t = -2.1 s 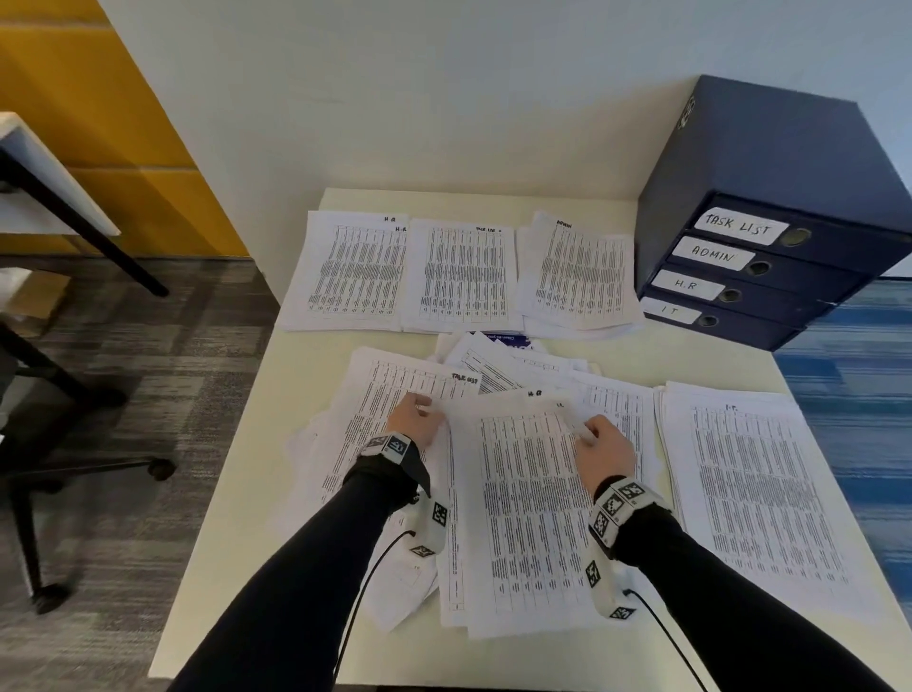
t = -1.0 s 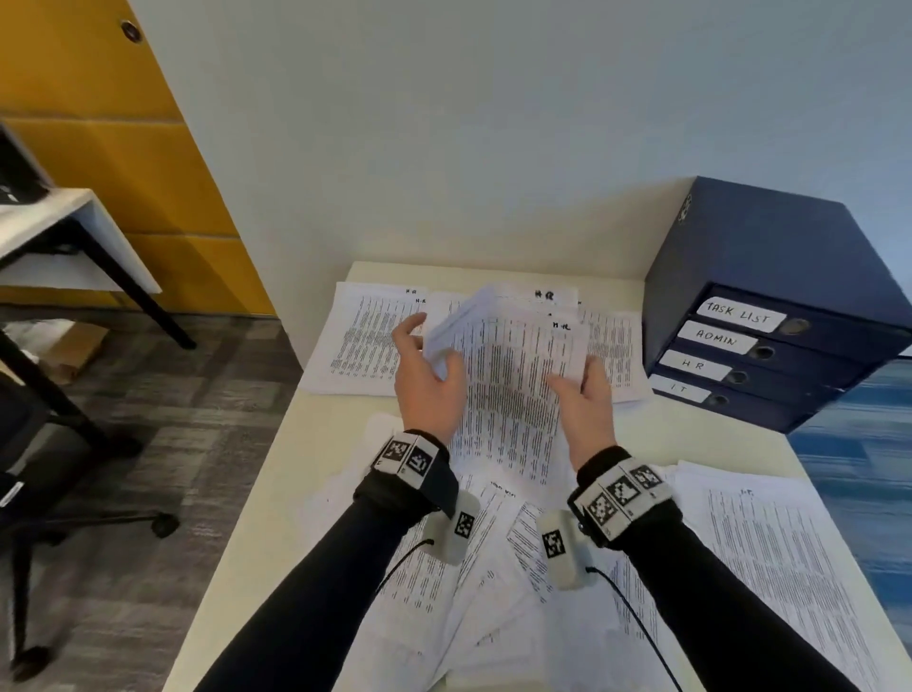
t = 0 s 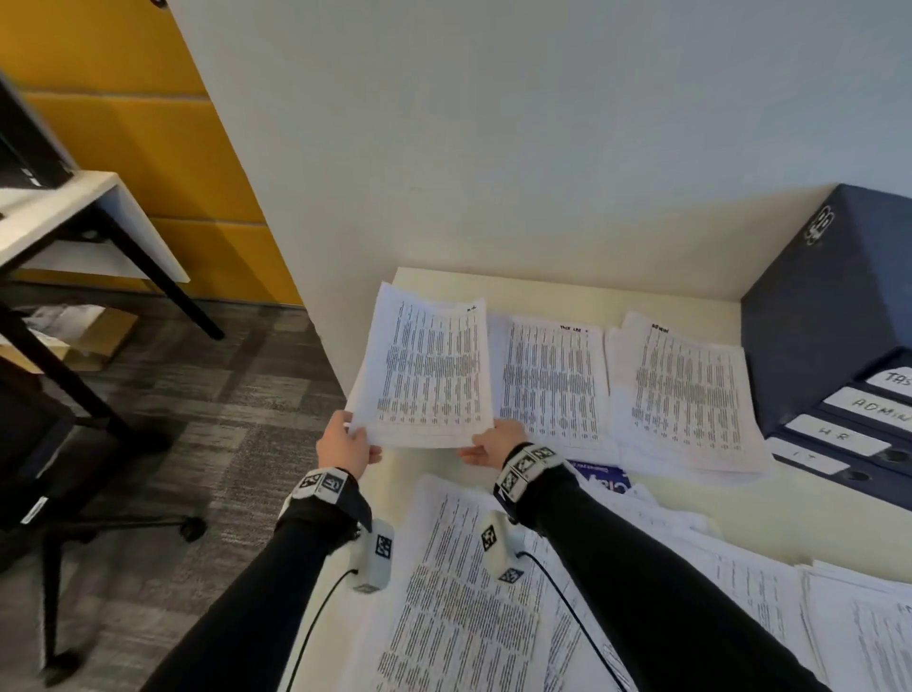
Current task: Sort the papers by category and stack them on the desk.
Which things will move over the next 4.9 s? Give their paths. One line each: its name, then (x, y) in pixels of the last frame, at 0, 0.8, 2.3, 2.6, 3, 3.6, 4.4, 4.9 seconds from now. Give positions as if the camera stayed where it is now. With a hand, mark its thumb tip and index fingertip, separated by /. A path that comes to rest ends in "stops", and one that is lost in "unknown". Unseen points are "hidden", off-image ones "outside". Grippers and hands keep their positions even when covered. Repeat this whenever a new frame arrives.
bunch of printed sheets marked TASK LIST: (463, 596) (476, 599) (485, 667) (489, 668) (488, 673) (488, 683) (486, 688) outside
left hand: (356, 430)/(356, 420) (489, 574)/(444, 526) (545, 601)/(548, 591) (556, 604)/(560, 596) (558, 604)/(567, 585) (560, 610)/(567, 600) (560, 610)/(563, 590) (533, 599)/(563, 575)
right hand: (475, 442)/(470, 434) (590, 613)/(584, 601) (620, 603)/(612, 590) (624, 612)/(615, 594) (615, 606)/(606, 590) (625, 616)/(609, 597) (612, 620)/(607, 602) (594, 615)/(603, 612)

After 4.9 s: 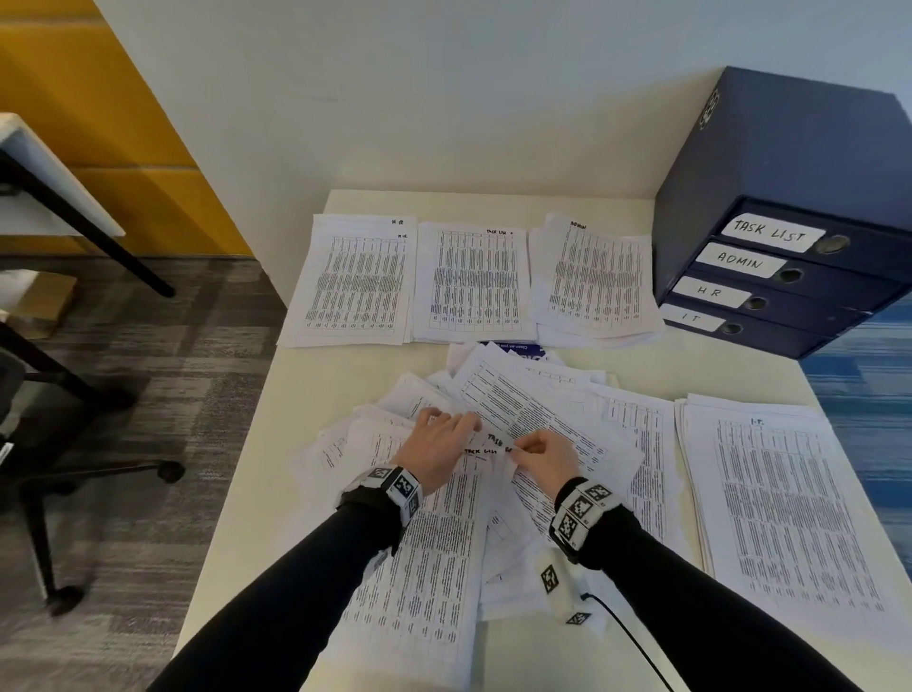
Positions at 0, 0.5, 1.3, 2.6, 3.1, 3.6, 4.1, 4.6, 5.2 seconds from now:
bunch of printed sheets marked TASK LIST: (425, 545) (422, 543) (484, 519) (496, 334) (502, 365) (480, 288) (475, 279) stops
bunch of printed sheets marked IT: hidden hidden hidden (450, 509) (450, 509) (450, 509) (438, 515) (505, 487) (536, 513)
left hand: (455, 442)/(479, 422) (442, 455)/(456, 453) (500, 411)/(497, 407) (456, 393)/(423, 363) (438, 398)/(437, 386) (416, 332)/(407, 316) (415, 409)/(409, 425) (414, 421)/(419, 419) (454, 445)/(445, 422)
right hand: (507, 452)/(514, 447) (515, 447)/(513, 444) (499, 472)/(513, 445) (531, 403)/(559, 376) (552, 420)/(554, 400) (529, 338)/(536, 322) (466, 448)/(484, 438) (543, 460)/(545, 438) (556, 482)/(591, 450)

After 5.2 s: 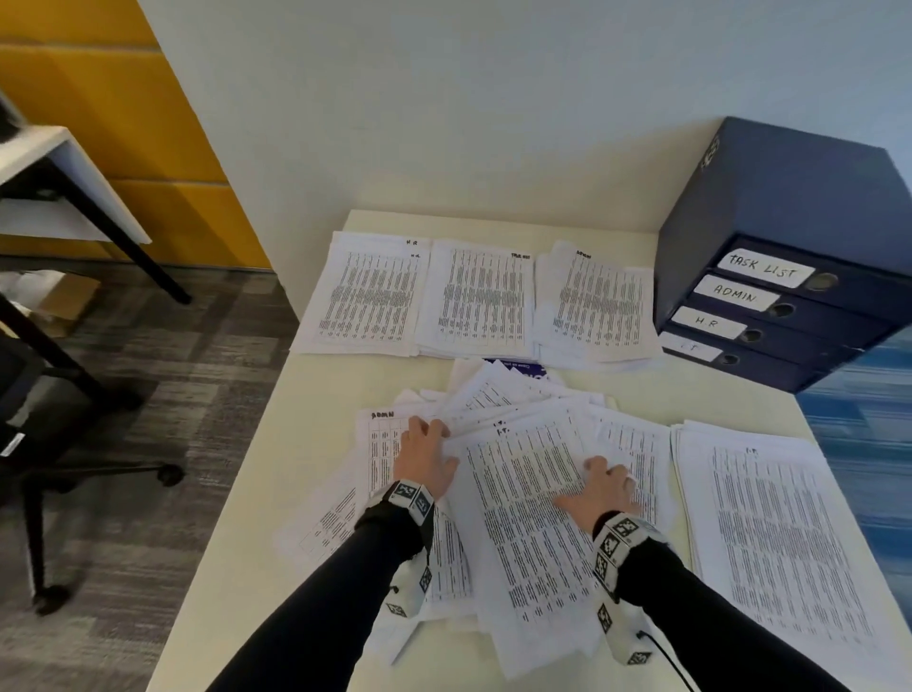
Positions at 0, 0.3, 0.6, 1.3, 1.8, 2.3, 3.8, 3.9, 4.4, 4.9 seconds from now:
bunch of printed sheets marked IT: (530, 528) (532, 529) (541, 539) (539, 550) (551, 558) (565, 561) (659, 392) (694, 443) (753, 527) (773, 539)
bunch of printed sheets marked ADMIN: (492, 392) (492, 392) (492, 392) (492, 392) (492, 392) (492, 392) (492, 392) (492, 392) (492, 392) (532, 479)
left hand: (454, 455)/(446, 432) (458, 459)/(457, 435) (466, 463)/(469, 454) (455, 470)/(473, 449) (467, 429)/(466, 415) (476, 463)/(472, 458) (594, 389)/(574, 353) (629, 438)/(615, 402) (630, 444)/(635, 436) (431, 452)/(417, 429)
right hand: (551, 497)/(586, 468) (550, 498)/(585, 466) (565, 460)/(591, 443) (559, 464)/(577, 449) (578, 475)/(582, 467) (578, 461)/(591, 444) (720, 415)/(726, 398) (755, 467)/(771, 449) (776, 487)/(798, 460) (548, 475)/(548, 448)

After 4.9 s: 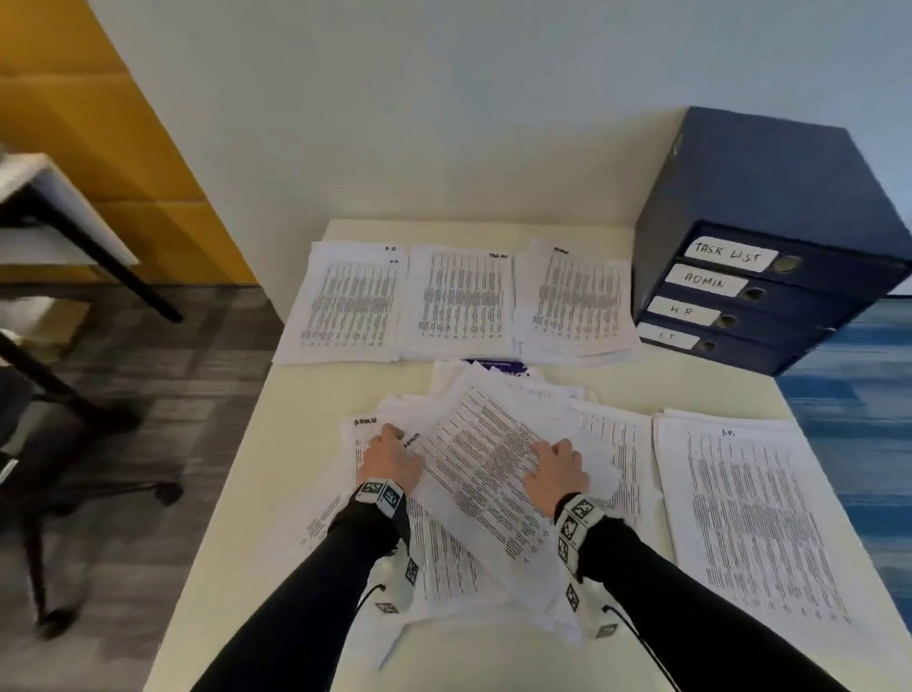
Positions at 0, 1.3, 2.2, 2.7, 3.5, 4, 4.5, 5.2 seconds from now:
bunch of printed sheets marked ADMIN: (492, 474) (452, 509) (444, 531) (444, 529) (466, 546) (467, 545) (475, 543) (459, 546)
left hand: (415, 455)/(401, 433) (376, 440)/(367, 449) (373, 468)/(361, 452) (370, 475)/(366, 454) (394, 496)/(393, 485) (377, 477)/(388, 472) (375, 455)/(382, 447) (351, 450)/(349, 455)
right hand: (532, 471)/(532, 444) (513, 476)/(522, 463) (486, 474)/(511, 444) (486, 477)/(514, 442) (488, 461)/(509, 440) (488, 462)/(500, 431) (503, 456)/(509, 443) (496, 450)/(500, 441)

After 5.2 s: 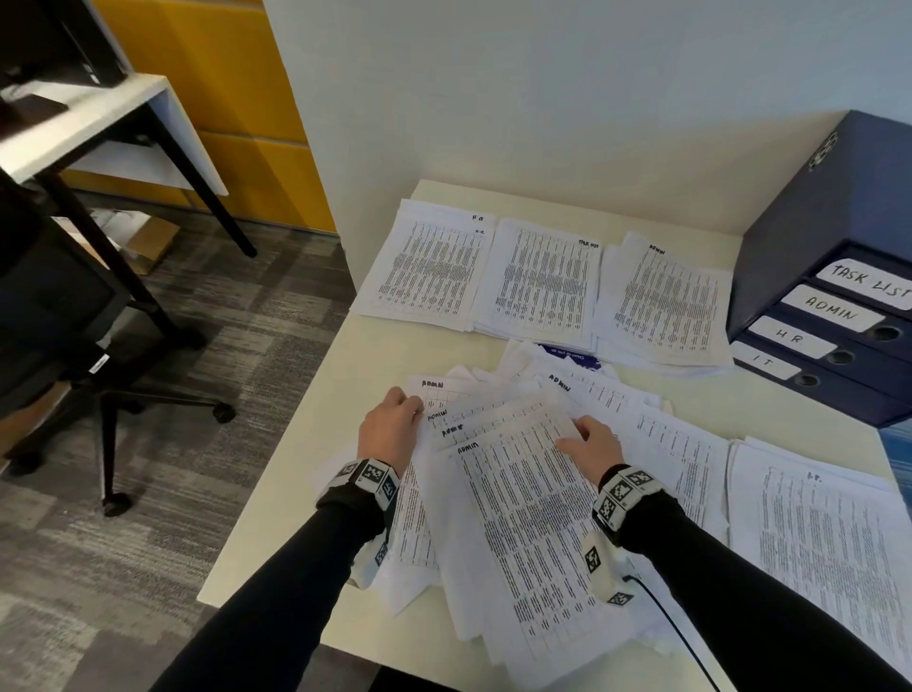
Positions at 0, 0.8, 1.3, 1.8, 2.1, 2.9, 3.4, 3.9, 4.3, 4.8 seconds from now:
bunch of printed sheets marked ADMIN: (536, 528) (535, 528) (531, 530) (528, 540) (527, 559) (513, 544) (498, 542) (517, 539) (523, 547) (554, 546)
left hand: (416, 410)/(413, 414) (434, 420)/(416, 403) (414, 425)/(419, 408) (430, 463)/(445, 436) (438, 452)/(451, 442) (411, 420)/(398, 415) (430, 415)/(426, 439) (455, 384)/(450, 395) (461, 403)/(442, 412) (446, 395)/(444, 412)
right hand: (558, 441)/(563, 432) (561, 444)/(566, 435) (566, 440)/(566, 435) (556, 461)/(574, 440) (573, 484)/(571, 466) (571, 478)/(586, 452) (558, 467)/(554, 453) (571, 465)/(568, 443) (578, 453)/(587, 440) (617, 465)/(618, 452)

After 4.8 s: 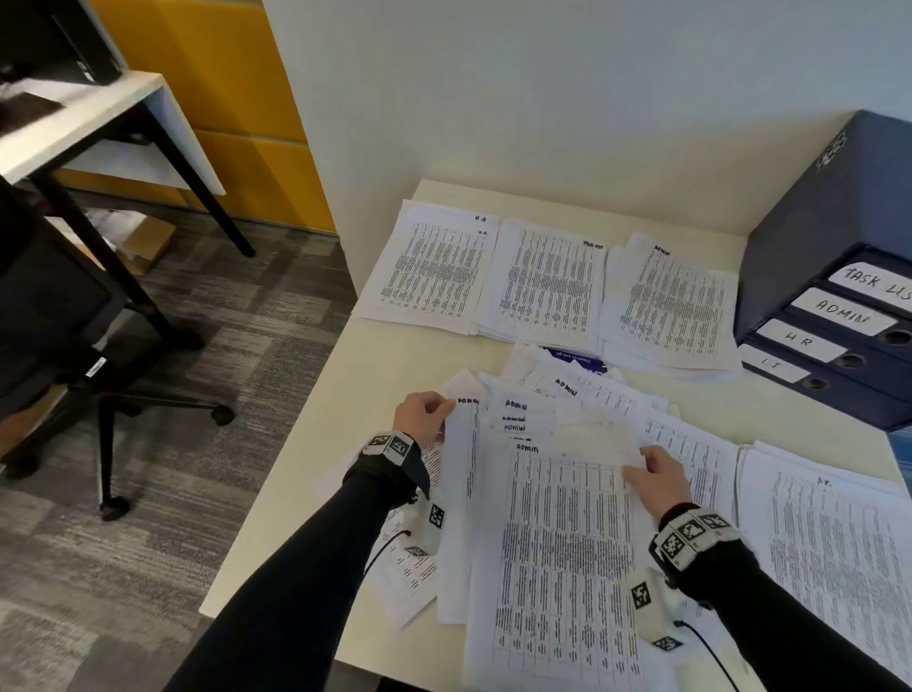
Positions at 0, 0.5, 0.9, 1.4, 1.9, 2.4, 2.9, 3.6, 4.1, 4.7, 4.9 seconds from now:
bunch of printed sheets marked ADMIN: (563, 554) (552, 571) (559, 570) (563, 575) (544, 564) (534, 556) (540, 549) (559, 582) (564, 577) (553, 556) (551, 623)
single printed sheet marked ADMIN: (613, 417) (613, 417) (613, 417) (613, 417) (613, 417) (613, 417) (613, 417) (612, 412) (607, 400) (545, 322) (536, 485)
left hand: (452, 400)/(450, 417) (465, 413)/(454, 425) (462, 401)/(438, 418) (447, 416)/(459, 410) (466, 418)/(455, 439) (480, 418)/(444, 404) (490, 454)/(491, 420) (545, 394)/(538, 370) (542, 396)/(552, 395) (467, 229)/(459, 239) (494, 360)/(459, 351)
right hand: (625, 471)/(626, 457) (588, 473)/(596, 464) (606, 463)/(623, 447) (605, 469)/(631, 454) (591, 468)/(602, 453) (601, 465)/(611, 456) (596, 486)/(599, 470) (621, 537)/(622, 509) (630, 533)/(622, 503) (620, 503)/(621, 482) (629, 487)/(619, 483)

